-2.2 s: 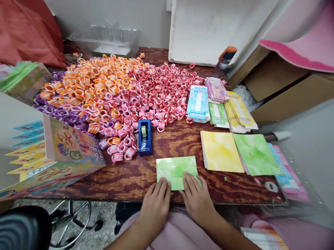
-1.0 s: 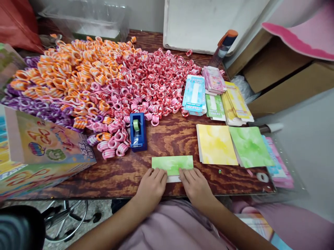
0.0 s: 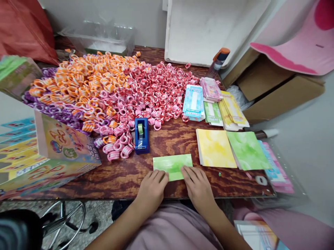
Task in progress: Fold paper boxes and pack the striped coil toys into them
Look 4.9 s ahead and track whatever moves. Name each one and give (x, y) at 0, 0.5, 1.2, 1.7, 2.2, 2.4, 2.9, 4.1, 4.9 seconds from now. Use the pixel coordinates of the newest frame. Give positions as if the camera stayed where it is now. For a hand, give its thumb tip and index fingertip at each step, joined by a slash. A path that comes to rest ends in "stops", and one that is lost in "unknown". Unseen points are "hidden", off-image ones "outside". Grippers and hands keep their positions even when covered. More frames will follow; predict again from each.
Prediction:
green patterned paper sheet: (173, 167) (175, 170) (175, 171) (175, 175) (175, 175) (175, 175) (176, 176) (175, 173) (176, 186)
left hand: (162, 180)/(170, 177) (169, 183)/(171, 183) (168, 189)/(174, 184) (167, 193)/(175, 190) (168, 191)/(175, 192) (168, 191)/(175, 191) (168, 192)/(174, 193) (167, 189)/(173, 181) (165, 169)/(167, 164)
right hand: (188, 179)/(178, 170) (191, 181)/(180, 174) (187, 188)/(180, 180) (187, 191)/(182, 187) (187, 190)/(183, 192) (187, 190)/(183, 194) (179, 173)/(177, 160) (189, 191)/(179, 183) (180, 170)/(179, 168)

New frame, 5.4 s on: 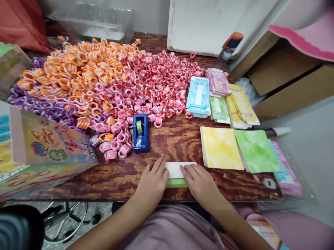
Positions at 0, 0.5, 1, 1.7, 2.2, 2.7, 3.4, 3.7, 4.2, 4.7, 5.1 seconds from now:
green patterned paper sheet: (176, 174) (177, 175) (178, 174) (178, 183) (176, 164) (178, 169) stops
left hand: (166, 175)/(167, 172) (162, 170)/(165, 173) (164, 158)/(165, 159) (161, 168)/(165, 170) (164, 158)/(165, 161) (164, 168)/(166, 169) (164, 157)/(165, 155) (165, 160)/(166, 161) (169, 171)/(169, 173) (171, 164)/(170, 165) (170, 161)/(171, 163)
right hand: (186, 175)/(178, 169) (185, 167)/(183, 174) (184, 157)/(185, 162) (188, 169)/(184, 173) (187, 158)/(181, 156) (188, 165)/(182, 164) (183, 156)/(184, 153) (185, 158)/(184, 159) (187, 170)/(183, 172) (186, 163)/(184, 164) (185, 162)/(183, 162)

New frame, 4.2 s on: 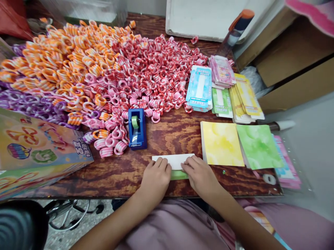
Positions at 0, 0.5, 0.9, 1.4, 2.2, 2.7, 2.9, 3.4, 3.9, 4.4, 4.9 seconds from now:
green patterned paper sheet: (176, 166) (178, 167) (177, 167) (183, 169) (216, 182) (216, 168) (221, 166) (223, 172) (221, 168) (217, 164) (192, 155)
left hand: (167, 168)/(167, 170) (169, 161)/(169, 162) (168, 158)/(169, 160) (158, 166)/(160, 170) (206, 178)/(204, 158) (207, 167)/(199, 150) (206, 165)/(201, 145) (212, 180)/(217, 163) (205, 160)/(201, 144) (198, 154)/(197, 148) (181, 152)/(177, 147)
right hand: (185, 167)/(182, 169) (185, 159)/(183, 161) (183, 159)/(182, 158) (193, 174)/(201, 166) (243, 182)/(229, 166) (237, 175)/(226, 163) (238, 171)/(230, 159) (230, 170)/(221, 157) (242, 170)/(229, 161) (246, 170)/(231, 169) (249, 159)/(256, 150)

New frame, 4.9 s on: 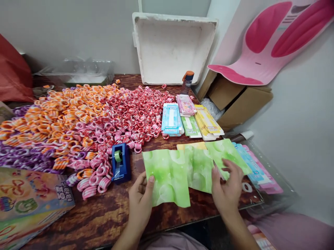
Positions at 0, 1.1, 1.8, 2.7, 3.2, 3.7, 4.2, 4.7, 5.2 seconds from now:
green patterned paper sheet: (166, 177) (152, 201) (148, 205) (146, 202) (150, 204) (150, 207) (151, 205) (156, 212) (156, 220)
left hand: (154, 176)/(155, 172) (144, 206)/(158, 197) (139, 212)/(148, 197) (143, 210)/(153, 209) (143, 211)/(146, 201) (145, 214)/(157, 222) (148, 207)/(153, 211) (152, 217)/(153, 234) (154, 215)/(158, 214)
right hand: (210, 170)/(216, 162) (150, 201)/(151, 194) (148, 215)/(147, 202) (147, 210)/(143, 207) (152, 207)/(156, 212) (148, 210)/(148, 214) (155, 197)/(156, 213) (160, 212)/(153, 217) (158, 212)/(161, 226)

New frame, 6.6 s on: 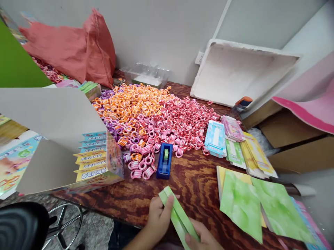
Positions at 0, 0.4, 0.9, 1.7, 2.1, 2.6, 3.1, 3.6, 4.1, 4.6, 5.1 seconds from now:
green patterned paper sheet: (178, 217) (182, 219) (190, 219) (190, 209) (193, 207) (196, 213) (199, 215) (208, 236) (209, 236) (208, 227) (198, 211)
left hand: (173, 196)/(180, 200) (175, 196)/(180, 203) (186, 196)/(179, 209) (184, 216)/(193, 208) (187, 210)/(193, 205) (191, 207)/(185, 212) (188, 200)/(190, 203) (205, 220)/(207, 215) (196, 210)/(197, 219) (200, 214)/(204, 220) (194, 208)/(197, 207)
right hand: (189, 236)/(174, 229) (189, 228)/(187, 242) (195, 226)/(193, 243) (194, 223)/(196, 224) (200, 207)/(194, 209) (204, 205)/(204, 219) (208, 215)/(204, 211) (211, 235)/(204, 226) (206, 239)/(203, 224) (208, 219)/(203, 224) (202, 217)/(190, 214)

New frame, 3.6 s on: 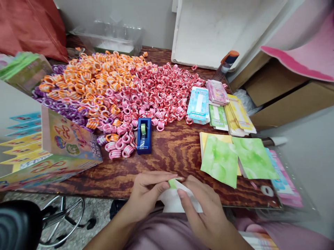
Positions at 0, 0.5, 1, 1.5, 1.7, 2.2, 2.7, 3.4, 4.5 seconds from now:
green patterned paper sheet: (176, 197) (177, 196) (178, 188) (171, 176) (170, 170) (166, 177) (164, 169) (164, 169) (168, 174)
left hand: (171, 184)/(178, 178) (164, 176)/(167, 184) (169, 179)/(174, 184) (167, 174)/(170, 173) (164, 171)/(169, 171) (164, 154)/(172, 156) (157, 144)/(163, 151) (157, 144)/(162, 150) (164, 148)/(167, 160)
right hand: (181, 194)/(174, 188) (175, 199)/(173, 187) (179, 181)/(175, 186) (175, 181)/(163, 180) (172, 174)/(165, 180) (165, 165)/(161, 173) (173, 175)/(182, 190) (172, 180)/(173, 197) (176, 183)/(169, 194)

